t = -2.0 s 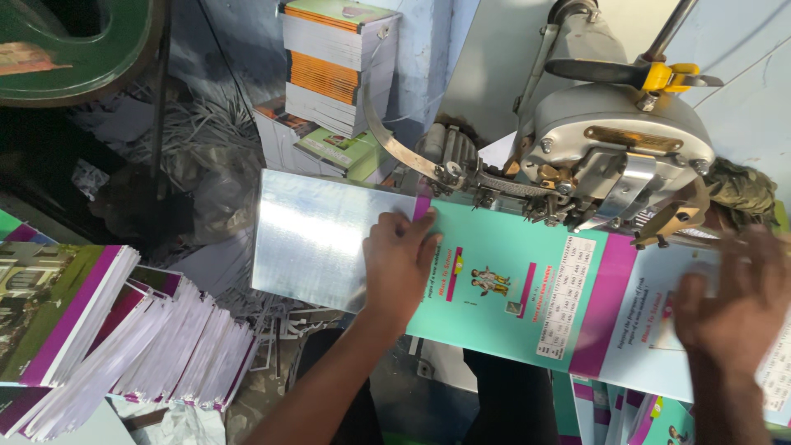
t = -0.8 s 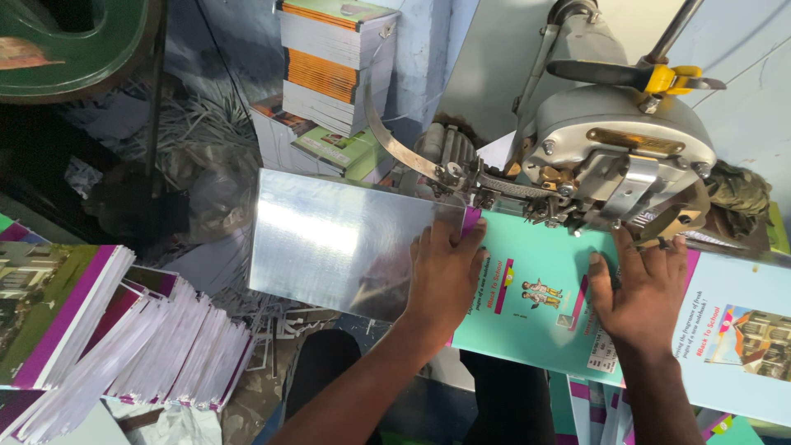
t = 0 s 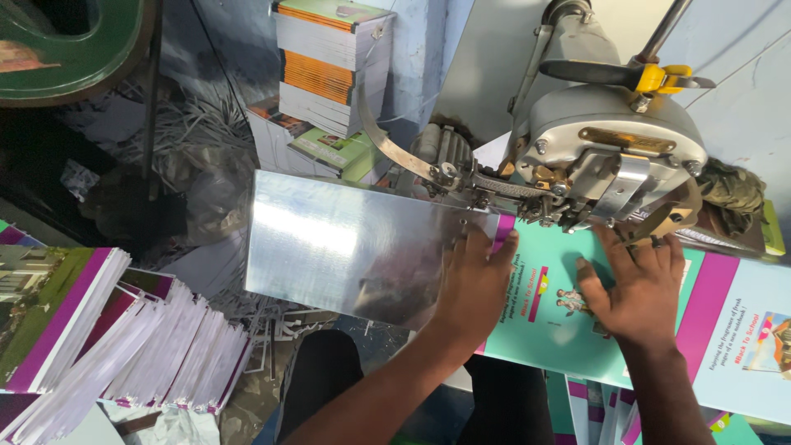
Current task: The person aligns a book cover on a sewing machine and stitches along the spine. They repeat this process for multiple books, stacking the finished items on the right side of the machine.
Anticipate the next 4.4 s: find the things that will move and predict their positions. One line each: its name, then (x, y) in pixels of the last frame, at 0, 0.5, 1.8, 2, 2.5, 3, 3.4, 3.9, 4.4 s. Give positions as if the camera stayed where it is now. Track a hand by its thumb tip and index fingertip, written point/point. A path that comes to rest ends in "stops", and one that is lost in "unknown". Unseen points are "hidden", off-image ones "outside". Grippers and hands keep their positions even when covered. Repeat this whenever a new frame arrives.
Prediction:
teal and purple illustrated notebook: (704, 315) (739, 320) outside outside outside outside outside outside outside
left hand: (508, 268)/(513, 233) (530, 277)/(534, 241) (583, 299)/(604, 268) (611, 312)/(631, 293) (670, 334)/(687, 321) (670, 341)/(683, 327) (670, 343)/(682, 326) (673, 345)/(691, 326) (588, 324)/(596, 305)
right hand: (579, 268)/(600, 225) (603, 271)/(622, 225) (761, 310)/(753, 261) outside outside outside outside outside (637, 304)/(652, 269)

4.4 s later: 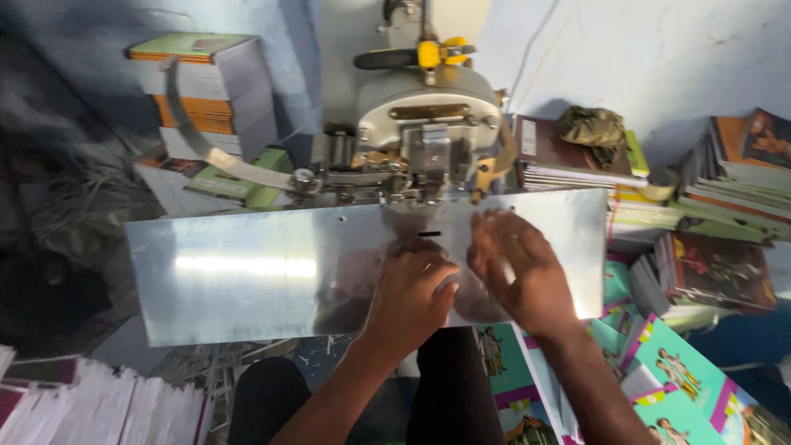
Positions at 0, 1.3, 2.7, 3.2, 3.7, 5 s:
left hand: (453, 289)/(455, 270) outside (42, 439)/outside outside outside outside
right hand: (488, 258)/(487, 224) (95, 362)/(67, 332) (24, 393)/(27, 383) (39, 382)/(39, 349) (40, 392)/(65, 341) (194, 305)/(190, 312)

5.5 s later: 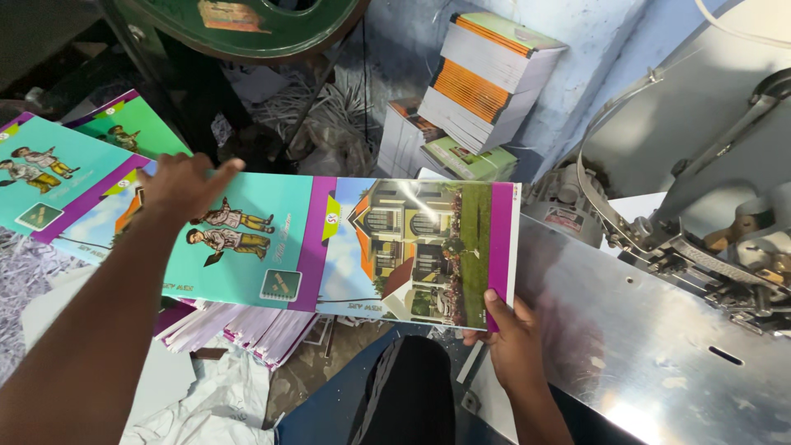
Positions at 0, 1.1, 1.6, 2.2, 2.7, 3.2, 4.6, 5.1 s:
teal and purple illustrated notebook: (315, 245) (316, 232) (314, 228) (306, 217) (303, 186) (300, 187) (429, 247) (479, 272)
left hand: (238, 169)/(209, 175) (106, 235)/(123, 227) (116, 239)/(110, 220) (108, 216)/(97, 202) (103, 135)/(94, 119) (125, 74)/(120, 58) (324, 131)/(321, 127) (368, 148)/(362, 143)
right hand: (491, 291)/(474, 292) (495, 282)/(481, 284) (495, 283)/(479, 284) (497, 312)/(495, 287) (507, 284)/(508, 274) (526, 248)/(522, 226) (625, 305)/(654, 342) (701, 336)/(743, 375)

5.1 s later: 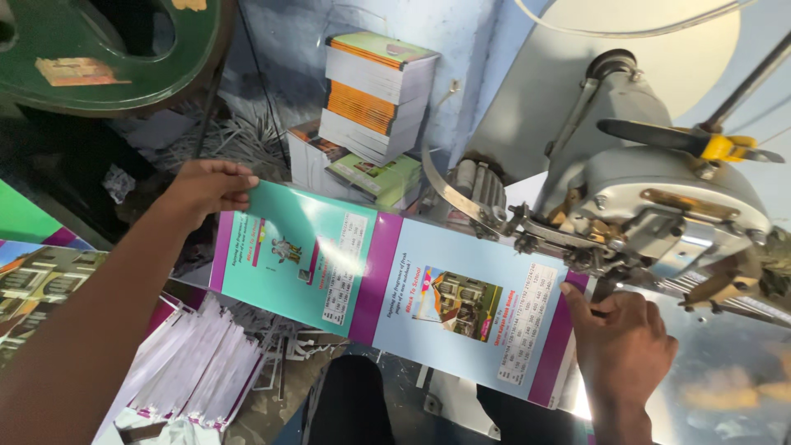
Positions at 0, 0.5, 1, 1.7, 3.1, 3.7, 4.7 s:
teal and purple illustrated notebook: (374, 278) (409, 287) (423, 295) (438, 301) (502, 322) (533, 332) (575, 345)
left hand: (251, 181)/(247, 177) (285, 188)/(279, 184) (297, 193)/(291, 189) (309, 198)/(296, 191) (367, 220)/(350, 206) (394, 228)/(378, 216) (422, 254)/(409, 229)
right hand: (566, 293)/(603, 318) (604, 308)/(638, 281) (627, 319)/(650, 284) (648, 331)/(669, 298) (731, 348)/(733, 336) (774, 351)/(787, 317) (654, 318)/(671, 287)

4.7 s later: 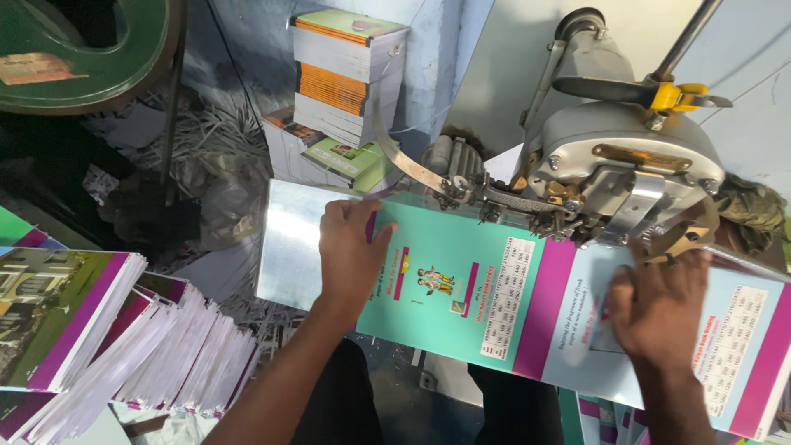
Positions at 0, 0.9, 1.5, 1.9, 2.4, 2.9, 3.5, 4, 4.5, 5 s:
teal and purple illustrated notebook: (544, 309) (613, 321) (671, 327) (707, 338) (720, 342) (787, 355) outside outside outside outside
left hand: (392, 229)/(377, 205) (437, 257)/(434, 222) (474, 267)/(475, 232) (500, 274)/(500, 239) (502, 274)/(502, 239) (541, 288)/(546, 252) (547, 305)/(549, 267) (557, 306)/(563, 269) (590, 320)/(595, 275) (656, 355)/(662, 324)
right hand: (621, 279)/(637, 248) (635, 288)/(658, 271) (589, 282)/(607, 243) (616, 285)/(635, 245) (617, 281)/(638, 241) (595, 288)/(617, 245) (608, 296)/(629, 252) (693, 324)/(700, 261) (786, 349)/(786, 286) outside

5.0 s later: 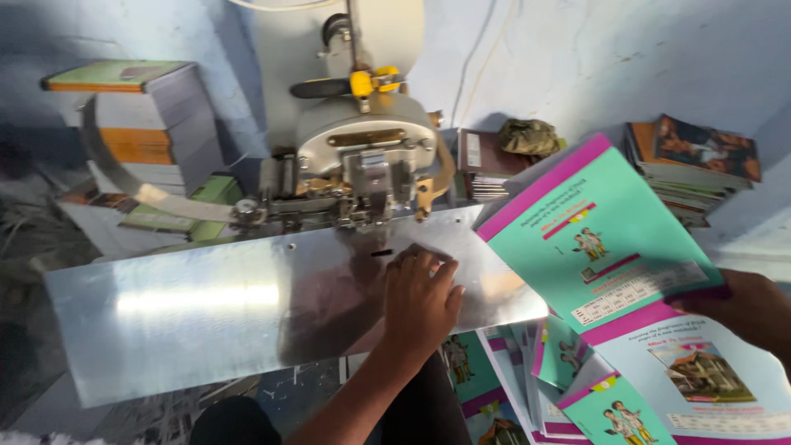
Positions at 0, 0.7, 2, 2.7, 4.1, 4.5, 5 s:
teal and purple illustrated notebook: (655, 311) outside (675, 406) (675, 406) hidden hidden hidden
left hand: (461, 288)/(455, 262) (519, 299)/(525, 271) (489, 294)/(490, 265) (358, 286)/(358, 284) (64, 375)/(45, 362) outside outside
right hand: (678, 304)/(679, 292) outside (593, 285)/(611, 247) (400, 264)/(391, 229) (123, 312)/(96, 276) (119, 315)/(91, 276) (116, 316)/(90, 278)

